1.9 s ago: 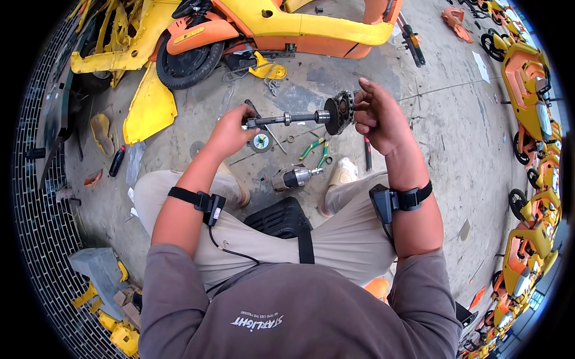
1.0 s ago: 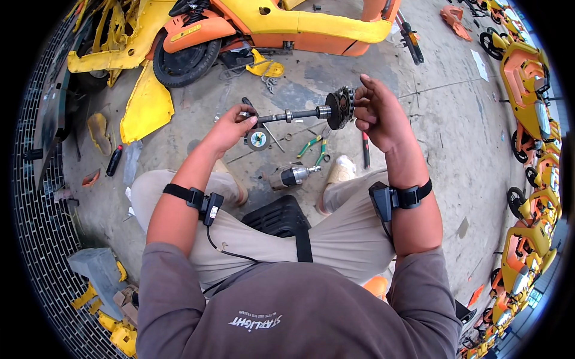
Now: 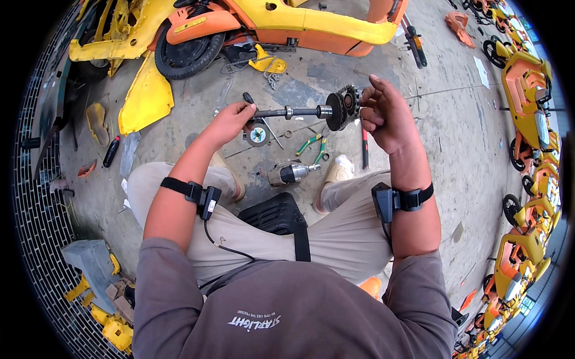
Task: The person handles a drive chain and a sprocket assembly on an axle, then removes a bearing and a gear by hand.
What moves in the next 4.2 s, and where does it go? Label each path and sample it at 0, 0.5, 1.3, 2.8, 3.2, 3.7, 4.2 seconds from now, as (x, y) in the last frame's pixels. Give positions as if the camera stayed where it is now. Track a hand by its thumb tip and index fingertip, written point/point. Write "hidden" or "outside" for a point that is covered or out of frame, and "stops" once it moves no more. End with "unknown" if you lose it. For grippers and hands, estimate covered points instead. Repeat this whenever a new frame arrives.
steel axle with large sprocket: (311, 111) (310, 111) (308, 117) (302, 122) (297, 119) (295, 99) (279, 87)
drive chain with small sprocket: (350, 102) (351, 102) (344, 106) (345, 97) (337, 89) (347, 86) (331, 86)
left hand: (255, 105)/(257, 115) (257, 123)/(254, 105) (252, 132)/(253, 122) (290, 152)/(282, 165) (287, 148)/(279, 161) (286, 132)/(279, 148) (267, 126)/(261, 140)
right hand: (375, 78)/(370, 96) (374, 78)/(370, 97) (363, 81)/(360, 99) (346, 102)/(353, 90) (339, 95)/(346, 84) (351, 92)/(356, 83) (332, 96)/(340, 86)

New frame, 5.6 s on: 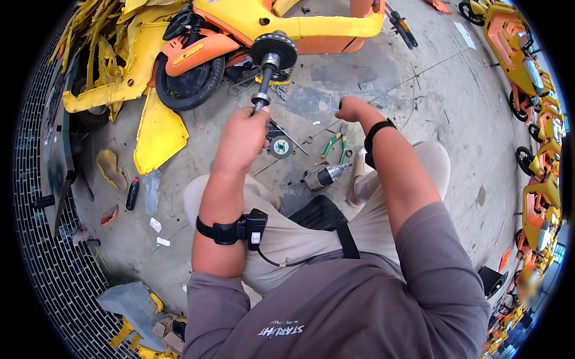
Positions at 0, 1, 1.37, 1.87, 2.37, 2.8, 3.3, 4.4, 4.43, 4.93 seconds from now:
steel axle with large sprocket: (268, 72) (238, 89) (232, 81) (240, 81) (234, 77) (235, 106) (245, 90) (242, 80) stops
drive chain with small sprocket: (280, 75) (252, 86) (246, 74) (246, 85) (246, 98) (247, 112) (259, 91) (258, 76) stops
left hand: (267, 107)/(269, 123) (236, 125)/(238, 138) (229, 120)/(233, 136) (238, 111)/(238, 124) (237, 112)/(240, 125) (240, 146)/(245, 160) (247, 126)/(252, 141) (243, 118)/(247, 133) stops

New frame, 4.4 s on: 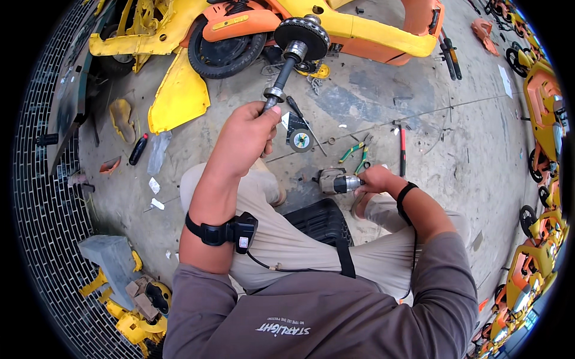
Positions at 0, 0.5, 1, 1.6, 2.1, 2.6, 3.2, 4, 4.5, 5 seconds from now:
steel axle with large sprocket: (289, 64) (287, 65) (288, 68) (280, 72) (301, 84) (300, 90) (302, 94) (302, 95) stops
drive chain with small sprocket: (308, 66) (305, 64) (309, 68) (293, 71) (315, 88) hidden hidden hidden hidden (350, 95)
cordless impact wrench: (338, 183) (338, 183) (337, 184) (333, 148) (314, 139) (306, 137) (305, 138) (309, 145) (313, 141) (317, 132)
left hand: (280, 106)/(280, 122) (277, 107)/(275, 124) (275, 113)/(274, 128) (273, 117)/(273, 132) (292, 132)/(293, 147) (289, 141)/(290, 158) (285, 149)/(287, 164) (283, 151)/(284, 164) (285, 150)/(286, 165) (285, 154)/(289, 168)
right hand: (358, 193)/(365, 182) (361, 188)/(367, 182) (334, 204)/(344, 185) (325, 159)/(333, 151) (297, 137)/(306, 121) (292, 128)/(307, 109) (288, 121)/(303, 107) (295, 123)/(308, 113) (286, 120)/(302, 107) (275, 116)/(290, 103)

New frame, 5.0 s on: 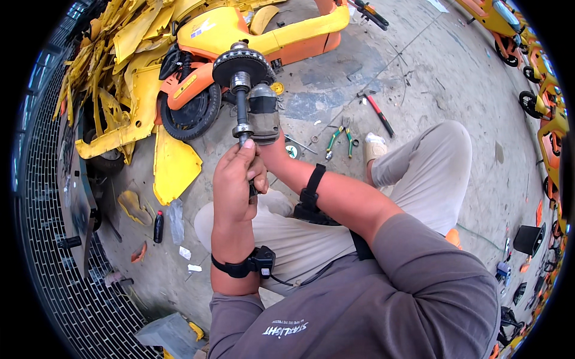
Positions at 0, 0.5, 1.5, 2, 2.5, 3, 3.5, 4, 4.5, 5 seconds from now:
steel axle with large sprocket: (241, 93) (235, 95) (217, 90) (201, 98) (231, 88) (232, 90) (255, 88) (269, 90) (325, 97) (337, 110)
drive chain with small sprocket: (269, 76) (267, 73) (240, 83) (231, 84) (259, 73) (251, 78) (270, 83) (313, 67) (333, 48) (334, 70)
cordless impact wrench: (263, 114) (269, 114) (311, 94) (327, 117) (315, 155) (307, 175) (311, 164) stops
left hand: (248, 140)/(258, 150) (241, 141)/(252, 150) (229, 138)/(241, 148) (215, 137)/(224, 145) (237, 128)/(242, 141) (236, 123)/(241, 135) (257, 129)/(259, 143) (269, 130)/(274, 141) (324, 135)/(327, 146) (339, 127)/(344, 133)
right hand: (247, 134)/(254, 119) (258, 129)/(261, 114) (293, 108)/(302, 99) (322, 126)/(331, 112) (317, 161)/(317, 145) (311, 179)/(306, 165) (304, 128)/(308, 118) (316, 75)/(323, 70) (339, 56)/(343, 51) (345, 75)/(347, 70)

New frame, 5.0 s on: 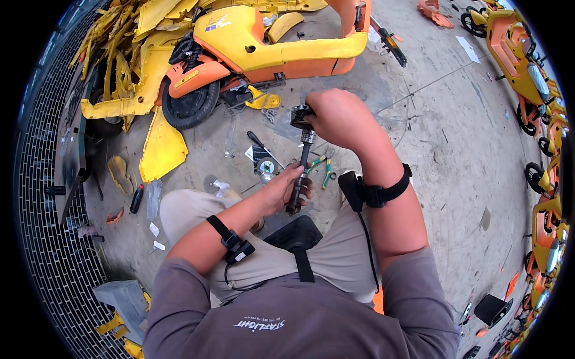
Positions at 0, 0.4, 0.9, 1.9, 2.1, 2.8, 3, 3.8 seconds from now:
steel axle with large sprocket: (306, 148) (300, 146) (250, 125) (217, 122) (216, 120) (213, 123) (217, 125) (220, 125)
drive chain with small sprocket: (305, 111) (315, 103) (307, 97) (279, 101) (279, 99) (278, 101) (277, 102) (278, 109)
left hand: (302, 167)/(308, 172) (298, 154)/(303, 164) (254, 138)/(257, 149) (221, 132)/(229, 139) (220, 130)/(228, 138) (217, 135)/(222, 147) (222, 138)/(226, 149) (223, 138)/(230, 147)
right hand: (314, 119)/(320, 114) (317, 111)/(324, 103) (311, 107)/(316, 98) (281, 109)/(285, 101) (282, 108)/(288, 101) (278, 111)/(286, 100) (277, 112)/(283, 99) (280, 119)/(287, 110)

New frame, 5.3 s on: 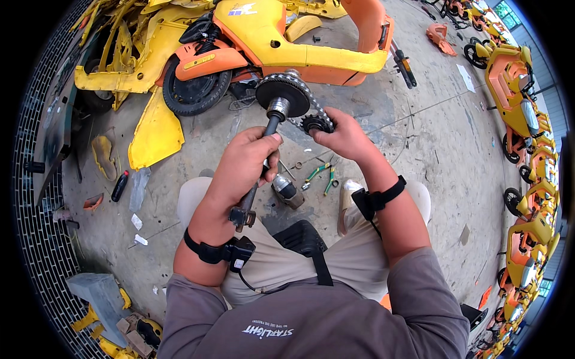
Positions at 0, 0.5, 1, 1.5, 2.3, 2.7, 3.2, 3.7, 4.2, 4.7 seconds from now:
steel axle with large sprocket: (274, 121) (273, 120) (271, 121) (271, 121) (276, 120) (275, 119) (278, 122) (284, 124) (290, 128) (292, 126)
drive chain with small sprocket: (316, 121) (316, 121) (315, 122) (316, 122) (306, 123) (310, 120) (312, 122) (303, 132) (311, 129) (309, 127)
left hand: (277, 136)/(282, 145) (275, 137)/(281, 144) (275, 136)/(275, 148) (274, 135)/(276, 146) (281, 136)/(278, 148) (280, 135)/(278, 148) (283, 138)/(281, 152) (288, 142)/(287, 154) (294, 143)/(291, 154) (295, 141)/(293, 151)
right hand: (315, 134)/(318, 123) (315, 135)/(316, 124) (314, 137)/(314, 123) (315, 139)/(314, 123) (309, 135)/(310, 128) (313, 133)/(311, 121) (309, 135)/(306, 120) (303, 145)/(298, 131) (308, 139)/(299, 125) (307, 137)/(302, 126)

